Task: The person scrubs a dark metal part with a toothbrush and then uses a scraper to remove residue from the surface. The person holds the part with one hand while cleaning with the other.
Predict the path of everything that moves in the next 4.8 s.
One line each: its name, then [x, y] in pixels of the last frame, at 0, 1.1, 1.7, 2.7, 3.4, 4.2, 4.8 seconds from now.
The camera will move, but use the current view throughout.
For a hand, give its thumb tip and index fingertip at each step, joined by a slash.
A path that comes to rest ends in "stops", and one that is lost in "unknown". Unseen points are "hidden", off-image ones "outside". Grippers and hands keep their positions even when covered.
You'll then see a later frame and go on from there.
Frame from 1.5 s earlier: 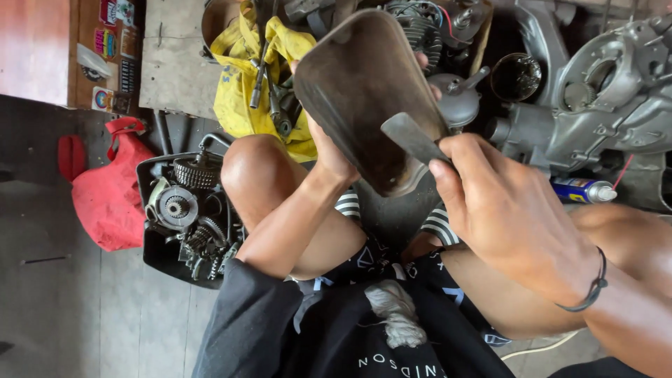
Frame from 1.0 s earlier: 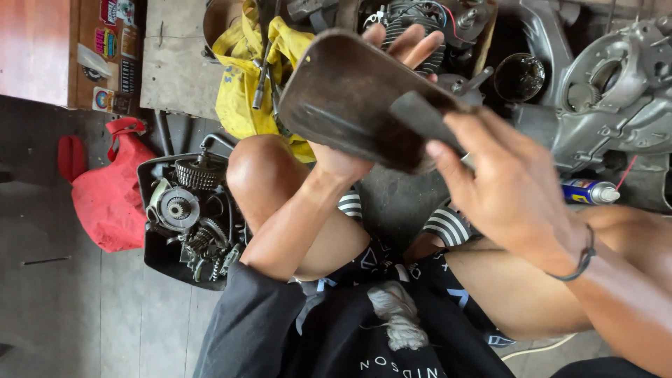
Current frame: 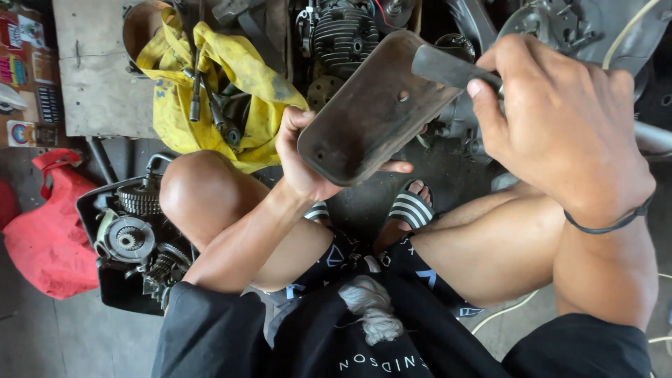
dark metal cover: [378, 107] [392, 137] [393, 144] [379, 131] [380, 110] [368, 103] [350, 89]
scraper with gray handle: [491, 82] [488, 90] [453, 114] [469, 94] [470, 100] [466, 91] [523, 154]
left hand: [309, 115]/[380, 89] [358, 122]/[416, 117] [353, 121]/[410, 116] [343, 120]/[391, 103] [336, 137]/[388, 74] [331, 137]/[372, 59] [332, 128]/[330, 40]
right hand: [491, 79]/[505, 64] [420, 107]/[458, 94] [434, 116]/[468, 99] [385, 124]/[416, 115] [380, 129]/[402, 126] [380, 121]/[395, 110] [393, 114]/[369, 90]

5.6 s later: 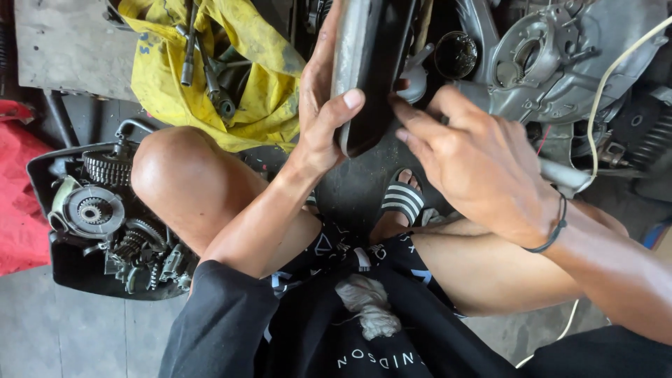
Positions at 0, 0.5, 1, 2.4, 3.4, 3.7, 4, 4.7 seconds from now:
dark metal cover: [375, 65] [373, 69] [355, 62] [334, 55] [341, 52] [323, 49] [305, 46] [312, 38]
scraper with gray handle: [551, 171] [560, 159] [415, 136] [399, 132] [407, 135] [403, 125] stops
left hand: [362, 101]/outside [360, 109]/[344, 2] [336, 106]/outside [340, 137]/[304, 18] [352, 147]/outside [326, 140]/[280, 38] [330, 136]/[291, 46] [322, 102]/[308, 12]
right hand: [408, 134]/[399, 103] [424, 110]/[404, 83] [432, 169]/[401, 115] [417, 166]/[377, 114] [423, 186]/[390, 117] [419, 163]/[379, 99] [412, 158]/[372, 99] [425, 192]/[378, 108]

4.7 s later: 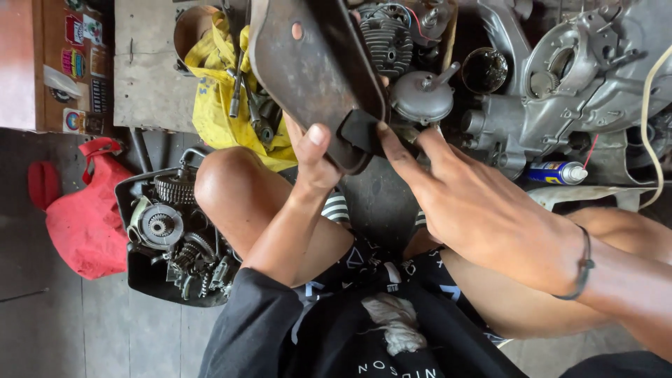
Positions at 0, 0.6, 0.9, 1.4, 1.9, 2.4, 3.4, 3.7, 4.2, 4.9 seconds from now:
dark metal cover: [318, 76] [300, 79] [305, 82] [367, 100] [381, 119] [381, 136] [382, 131] [385, 130] [381, 119] [373, 94]
scraper with gray handle: [410, 149] [424, 145] [429, 142] [435, 126] [450, 109] [481, 104] [477, 123] [458, 128] [443, 137] [371, 163]
left hand: [327, 130]/[316, 53] [249, 110]/[289, 16] [224, 97]/[284, 18] [303, 102]/[359, 70] [319, 100]/[382, 74] [323, 94]/[411, 92] [325, 72]/[416, 86] [335, 75]/[398, 73] [324, 80]/[377, 67] [294, 102]/[324, 92]
right hand: [437, 209]/[384, 130] [453, 188]/[412, 131] [468, 195]/[418, 133] [451, 157]/[399, 95] [474, 143]/[417, 86] [507, 128]/[445, 89] [483, 136]/[439, 98] [470, 147]/[417, 109] [442, 164]/[395, 115] [392, 193]/[351, 142]

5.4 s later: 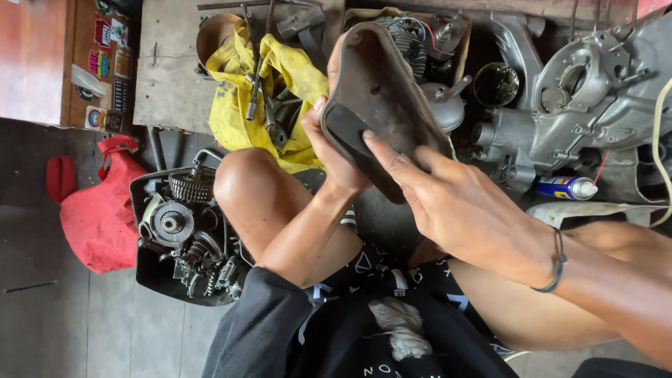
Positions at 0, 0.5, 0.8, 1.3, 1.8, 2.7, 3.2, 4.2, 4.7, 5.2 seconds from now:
scraper with gray handle: [404, 166] [411, 167] [419, 163] [410, 160] [432, 142] [429, 143] [429, 147] [436, 152] [425, 159] [420, 152]
left hand: [315, 108]/[347, 100] [314, 104]/[355, 87] [318, 104]/[357, 91] [318, 96]/[353, 95] [327, 97]/[357, 103] [333, 91]/[370, 83] [327, 91]/[353, 104] [353, 89]/[387, 45] [342, 88]/[371, 39] [331, 88]/[359, 36]
right hand: [412, 190]/[366, 138] [420, 200]/[368, 151] [422, 189]/[373, 139] [425, 189]/[373, 141] [442, 160]/[391, 110] [439, 164]/[392, 107] [443, 171]/[391, 118] [447, 180]/[397, 127] [433, 183]/[390, 125] [426, 184]/[386, 122]

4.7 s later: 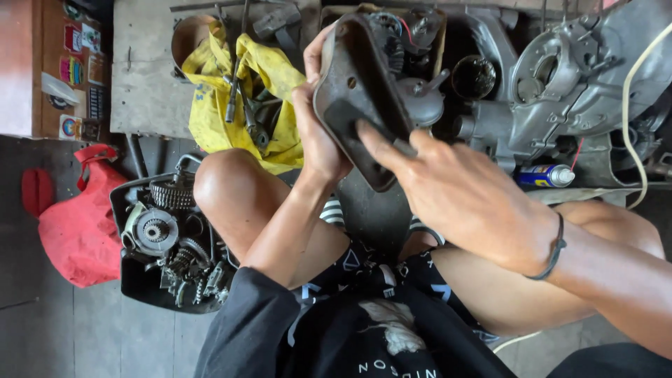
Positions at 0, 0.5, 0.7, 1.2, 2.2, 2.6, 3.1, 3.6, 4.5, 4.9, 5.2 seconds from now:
dark metal cover: [362, 102] [361, 101] [366, 103] [358, 104] [354, 97] [353, 96] [345, 94] [321, 89] [359, 103] stops
scraper with gray handle: [404, 149] [399, 143] [405, 141] [397, 137] [371, 150] [362, 157] [356, 160] [398, 170] [404, 134] [404, 136] [399, 140]
left hand: [319, 83]/[346, 34] [309, 84]/[334, 32] [308, 90]/[339, 76] [310, 84]/[339, 43] [287, 88]/[313, 78] [282, 87]/[304, 93] [273, 87]/[298, 92] [266, 79]/[292, 20] [301, 91]/[338, 68] [302, 91]/[332, 90] [294, 91]/[324, 80]
right hand: [413, 172]/[369, 118] [407, 174]/[364, 114] [413, 164]/[367, 103] [406, 157]/[364, 103] [376, 168]/[341, 124] [394, 176]/[339, 142] [387, 175]/[337, 145] [415, 186]/[356, 138] [416, 151]/[357, 96] [420, 153]/[359, 97] [414, 160]/[357, 101]

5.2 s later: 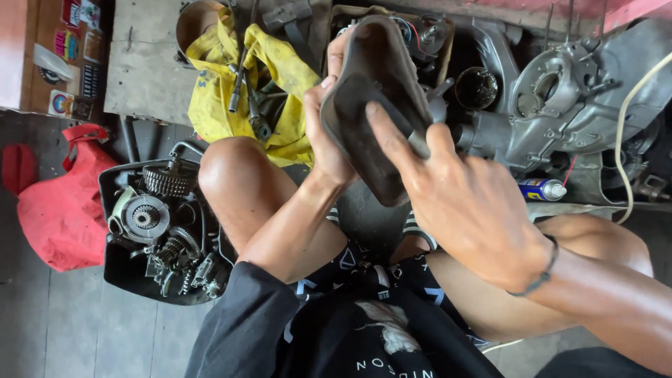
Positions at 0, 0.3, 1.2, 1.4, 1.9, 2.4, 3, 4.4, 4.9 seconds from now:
dark metal cover: [375, 108] [371, 107] [332, 86] [336, 89] [327, 84] [337, 92] [335, 94] [329, 86] [342, 94]
scraper with gray handle: [418, 144] [401, 149] [423, 170] [420, 168] [419, 164] [432, 162] [420, 170] [430, 151] [424, 151]
left hand: [312, 85]/[343, 77] [323, 89]/[358, 31] [258, 78]/[284, 29] [272, 82]/[279, 19] [252, 92]/[272, 70] [285, 91]/[282, 25] [269, 99]/[279, 92] [256, 71]/[276, 70] [271, 63]/[299, 48]
right hand: [430, 165]/[380, 101] [397, 180]/[357, 130] [443, 185]/[385, 136] [437, 183]/[382, 137] [433, 179]/[380, 133] [449, 179]/[394, 136] [419, 197]/[375, 163] [443, 159]/[388, 129] [426, 182]/[375, 134]

